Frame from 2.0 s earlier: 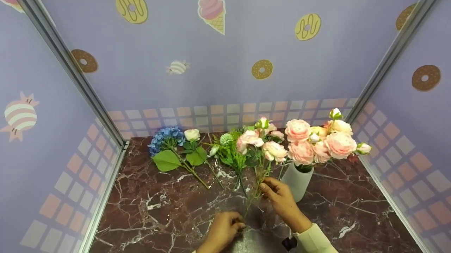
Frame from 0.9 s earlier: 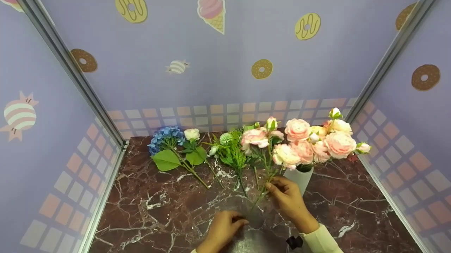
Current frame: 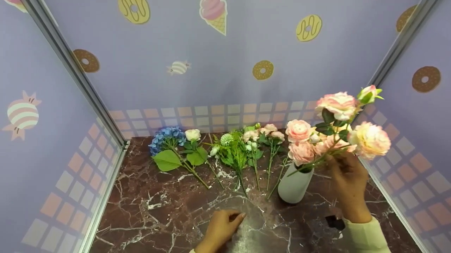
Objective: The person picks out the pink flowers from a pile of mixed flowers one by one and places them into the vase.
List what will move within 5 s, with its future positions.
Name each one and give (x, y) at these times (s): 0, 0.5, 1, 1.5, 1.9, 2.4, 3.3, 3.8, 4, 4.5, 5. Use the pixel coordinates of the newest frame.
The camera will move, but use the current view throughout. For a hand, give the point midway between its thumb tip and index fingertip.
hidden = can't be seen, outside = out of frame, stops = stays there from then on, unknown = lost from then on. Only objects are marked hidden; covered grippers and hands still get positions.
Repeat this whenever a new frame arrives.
pink rose stem with bud: (345, 131) (362, 126) (374, 121) (352, 129) (341, 133) (324, 143) (312, 150) (313, 148) (313, 148) (314, 146) (308, 151)
right hand: (324, 154) (340, 148) (350, 144) (335, 148) (325, 153) (314, 160) (306, 167) (306, 166) (306, 165) (307, 163) (305, 166)

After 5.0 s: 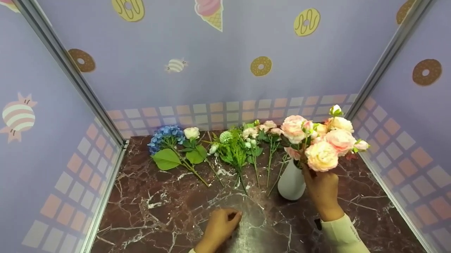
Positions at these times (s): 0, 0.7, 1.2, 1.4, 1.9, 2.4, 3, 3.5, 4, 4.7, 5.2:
left hand: (240, 211) (242, 199) (250, 180) (251, 177) (254, 177) (251, 179) (249, 177) (250, 179) (250, 180) (251, 187) (252, 192)
right hand: (304, 163) (304, 168) (288, 184) (285, 186) (284, 190) (286, 192) (284, 194) stops

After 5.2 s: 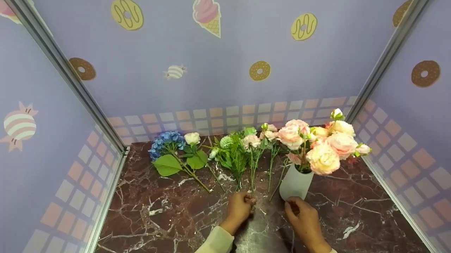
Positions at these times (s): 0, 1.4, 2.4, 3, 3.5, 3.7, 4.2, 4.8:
pink rose stem with bud: (255, 154) (251, 154) (252, 157) (253, 160) (255, 162) (256, 164) (258, 167) (258, 168)
left hand: (253, 197) (255, 204) (259, 213) (262, 215) (263, 218) stops
right hand: (283, 199) (279, 196) (274, 191) (265, 186) (257, 182) stops

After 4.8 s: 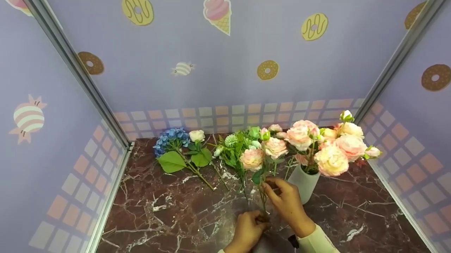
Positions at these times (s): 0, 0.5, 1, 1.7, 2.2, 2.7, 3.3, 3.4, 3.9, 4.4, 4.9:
pink rose stem with bud: (264, 167) (267, 167) (343, 156) (395, 173) (396, 174) (376, 171) (375, 173) (374, 175) (375, 173) (372, 166) (365, 165)
right hand: (260, 179) (264, 180) (318, 164) (362, 166) (361, 163) (344, 165) (343, 166) (342, 167) (343, 168) (346, 167) (344, 172)

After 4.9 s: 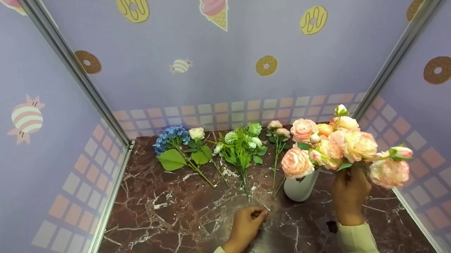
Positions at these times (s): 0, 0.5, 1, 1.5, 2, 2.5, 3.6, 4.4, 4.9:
pink rose stem with bud: (366, 161) (360, 161) (355, 160) (355, 166) stops
pink rose stem: (278, 145) (278, 145) (278, 145) (278, 145) (278, 145) (278, 145) (278, 148) (274, 153) (272, 152)
left hand: (266, 209) (266, 209) (264, 208) (262, 198) (265, 181) (266, 178) (265, 180) (266, 188) (265, 190)
right hand: (344, 168) (334, 165) (328, 166) (323, 170) (301, 193) (289, 203) (287, 206) (287, 207) (287, 203)

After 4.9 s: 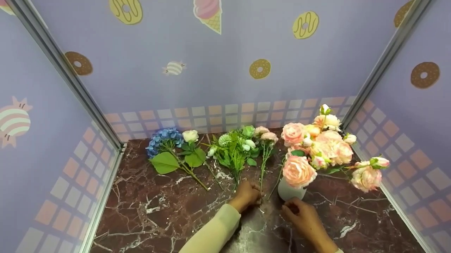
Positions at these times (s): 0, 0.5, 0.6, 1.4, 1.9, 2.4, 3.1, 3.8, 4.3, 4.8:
pink rose stem: (265, 154) (264, 154) (264, 154) (262, 157) (264, 160) (263, 161) (265, 165) (264, 169) stops
left hand: (259, 192) (259, 196) (260, 196) (262, 202) (265, 207) (264, 209) (266, 217) (267, 221) stops
right hand: (280, 205) (279, 203) (280, 204) (281, 202) (280, 202) (279, 200) (271, 190) (262, 184) stops

